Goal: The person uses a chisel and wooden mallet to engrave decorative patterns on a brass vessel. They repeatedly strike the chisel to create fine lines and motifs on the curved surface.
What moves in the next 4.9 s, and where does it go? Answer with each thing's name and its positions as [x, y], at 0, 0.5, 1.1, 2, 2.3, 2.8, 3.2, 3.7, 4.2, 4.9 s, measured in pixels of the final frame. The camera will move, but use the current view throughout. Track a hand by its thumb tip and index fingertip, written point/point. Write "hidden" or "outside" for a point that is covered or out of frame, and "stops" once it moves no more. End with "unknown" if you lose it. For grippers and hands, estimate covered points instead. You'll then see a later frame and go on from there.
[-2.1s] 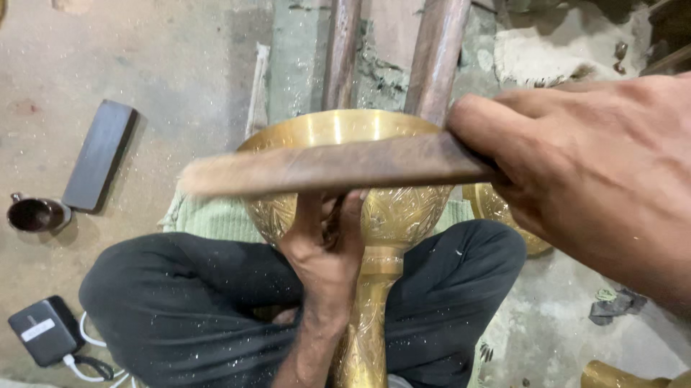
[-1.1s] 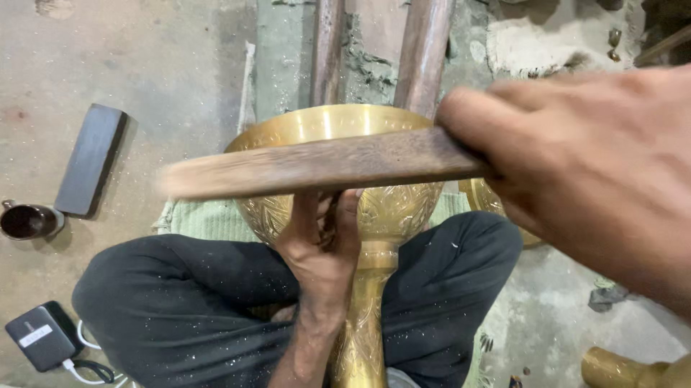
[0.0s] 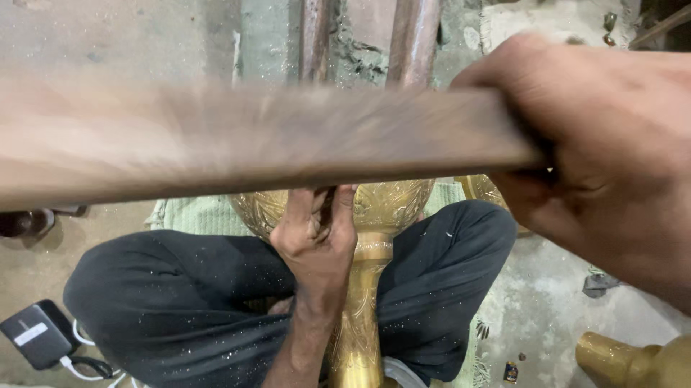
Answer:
wooden mallet stick: [275, 140] [268, 152] [273, 125] [308, 160] [290, 147] [293, 140] [341, 157] [290, 112] [334, 108] [342, 121]
dark metal chisel: [322, 200] [323, 203] [327, 198] [330, 202] [332, 201] [338, 187] [336, 194] [345, 184] [356, 190] [335, 190]
left hand: [340, 179]/[325, 165] [339, 182]/[330, 171] [349, 180]/[334, 165] [350, 191]/[341, 187] [353, 184]/[336, 168] [354, 188]/[344, 172] [345, 187]/[346, 175] [362, 184]/[353, 164] [372, 196]/[366, 180] [353, 195]/[340, 170]
right hand: [464, 141]/[457, 114] [475, 157]/[470, 124] [494, 169]/[475, 120] [503, 177]/[502, 152] [479, 167]/[478, 124] [486, 169]/[477, 120] [517, 184]/[516, 172] [490, 184]/[501, 130] [536, 191]/[550, 150] [531, 206]/[527, 153]

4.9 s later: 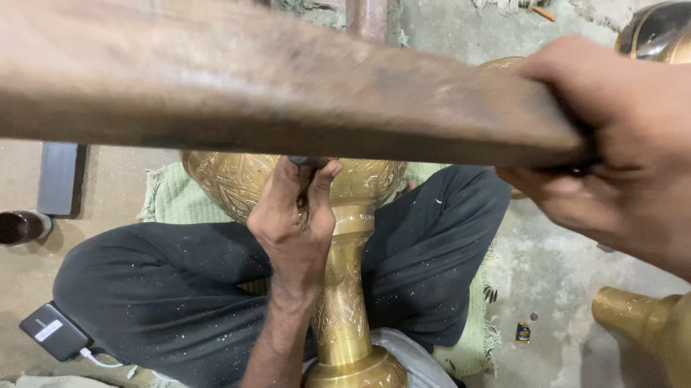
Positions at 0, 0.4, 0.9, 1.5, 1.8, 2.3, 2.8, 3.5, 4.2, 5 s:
wooden mallet stick: [297, 92] [278, 123] [289, 112] [330, 133] [307, 136] [337, 127] [350, 131] [544, 119] [465, 120] [565, 142]
dark metal chisel: [308, 166] [305, 170] [310, 178] [315, 169] [315, 177] [329, 160] [340, 162] [337, 148] [351, 141] [369, 145]
left hand: [329, 170]/[309, 145] [333, 167]/[313, 143] [328, 167]/[302, 140] [329, 162]/[321, 142] [334, 165]/[329, 151] [343, 161]/[338, 147] [343, 163]/[340, 131] [343, 164]/[333, 134] [347, 162]/[345, 128] [351, 171]/[365, 137]
right hand: [508, 161]/[500, 102] [483, 146]/[480, 96] [492, 156]/[476, 102] [486, 155]/[479, 117] [500, 167]/[493, 137] [481, 158]/[479, 121] [494, 170]/[499, 145] [520, 195]/[544, 158] [507, 181]/[523, 154] [497, 193]/[515, 188]

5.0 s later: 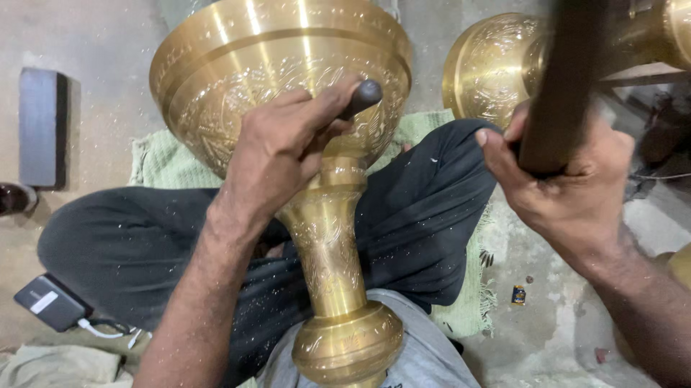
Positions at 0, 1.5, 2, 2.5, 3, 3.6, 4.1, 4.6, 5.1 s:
wooden mallet stick: [564, 81] [626, 66] [610, 16] [608, 35] [614, 67] [513, 52] [517, 39] [517, 29] [525, 31]
dark metal chisel: [360, 99] [387, 50] [398, 65] [407, 69] [409, 70] [410, 67] [404, 67] stops
left hand: [342, 128]/[355, 88] [365, 80]/[397, 26] [370, 95]/[407, 45] [368, 88]/[410, 46] [373, 92]/[414, 46] [367, 89]/[406, 51] [371, 93]/[409, 48] stops
right hand: [492, 141]/[511, 136] [537, 169]/[545, 156] [530, 140]/[554, 111] [507, 134]/[527, 113] [509, 127]/[521, 125] [506, 136]/[517, 122] [506, 131]/[523, 115] [509, 125]/[538, 85] [506, 127]/[521, 113]

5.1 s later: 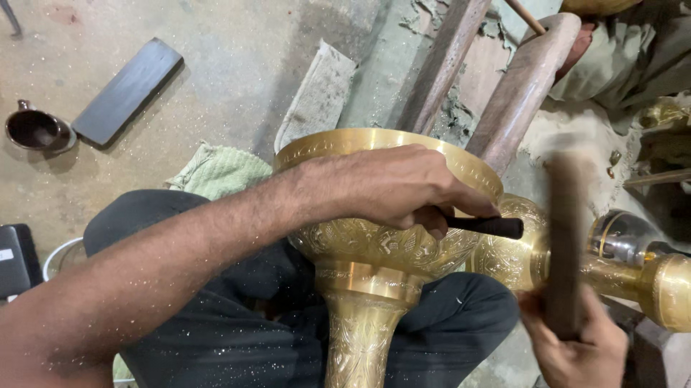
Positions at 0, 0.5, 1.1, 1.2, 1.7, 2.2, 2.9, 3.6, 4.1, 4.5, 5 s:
wooden mallet stick: [566, 239] [561, 237] [640, 302] [539, 227] [538, 231] [597, 273] [661, 306] [676, 323] [549, 222] [648, 302] [657, 292]
dark metal chisel: [484, 225] [484, 227] [481, 225] [478, 225] [476, 225] [474, 226] [463, 225] [477, 227] [475, 225] [473, 225] [476, 220]
left hand: [444, 227]/[491, 214] [447, 230]/[495, 215] [443, 226]/[490, 217] [442, 225]/[487, 215] [432, 217]/[483, 212] [429, 219]/[480, 209] [428, 227]/[476, 211] [439, 224]/[484, 216] [440, 220]/[485, 212] [429, 215]/[477, 207] [432, 217]/[483, 205]
right hand: [525, 301]/[541, 296] [523, 301]/[539, 295] [545, 286]/[562, 288] [530, 291]/[553, 282] [537, 292]/[565, 291] [532, 287]/[563, 282] [579, 294]/[612, 283] [610, 306]/[632, 315] [562, 288]/[576, 288] [562, 275]/[579, 283] [587, 282]/[607, 285]

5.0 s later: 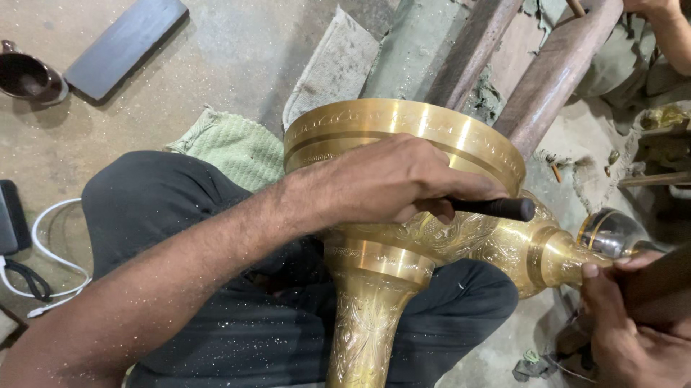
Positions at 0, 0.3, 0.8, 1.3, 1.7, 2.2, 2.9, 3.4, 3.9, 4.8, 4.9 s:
wooden mallet stick: [661, 289] [654, 233] [664, 274] [666, 253] [524, 195] [687, 294] [564, 194] [680, 282] [672, 277] [603, 181] [644, 226]
dark metal chisel: [492, 207] [489, 207] [482, 202] [477, 200] [464, 197] [468, 191] [479, 195] [475, 190] [486, 197] [471, 194] [471, 194]
left hand: [446, 202]/[501, 193] [447, 208]/[494, 193] [438, 206]/[496, 189] [426, 202]/[489, 186] [437, 206]/[487, 184] [444, 202]/[490, 181] [450, 202]/[502, 189] [454, 200]/[500, 179] [429, 188]/[499, 179] [439, 193]/[484, 181] [433, 196]/[480, 181]
right hand: [592, 275]/[611, 279] [572, 283]/[597, 265] [579, 278]/[597, 276] [569, 274]/[597, 265] [555, 290]/[598, 240] [631, 296]/[651, 286] [579, 267]/[590, 245] [626, 254]/[642, 253] [620, 262]/[636, 265] [576, 266]/[595, 249] [581, 252]/[593, 242]

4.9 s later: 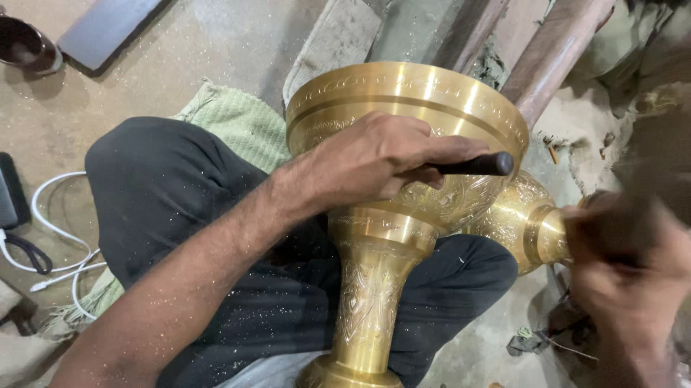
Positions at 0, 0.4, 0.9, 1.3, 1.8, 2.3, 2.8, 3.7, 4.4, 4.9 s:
wooden mallet stick: [642, 194] [584, 152] [600, 136] [484, 148] [680, 165] [636, 134] [638, 127] [640, 116] [543, 109] [624, 115]
dark metal chisel: [474, 165] [463, 164] [450, 159] [434, 161] [448, 154] [454, 157] [452, 153] [434, 156] [435, 153] [423, 159]
left hand: [436, 168]/[483, 152] [434, 179]/[475, 150] [422, 172]/[467, 140] [419, 175]/[456, 141] [416, 165]/[462, 138] [430, 175]/[466, 138] [435, 172]/[469, 131] [423, 173]/[448, 132] [412, 169]/[441, 133] [414, 186]/[424, 142]
right hand: [580, 222]/[592, 212] [572, 225]/[590, 195] [576, 210]/[596, 198] [557, 218]/[576, 202] [617, 211]/[628, 218] [591, 238]/[591, 192] [604, 199]/[617, 201] [590, 193]/[599, 183] [573, 181]/[593, 156] [583, 183]/[601, 183]

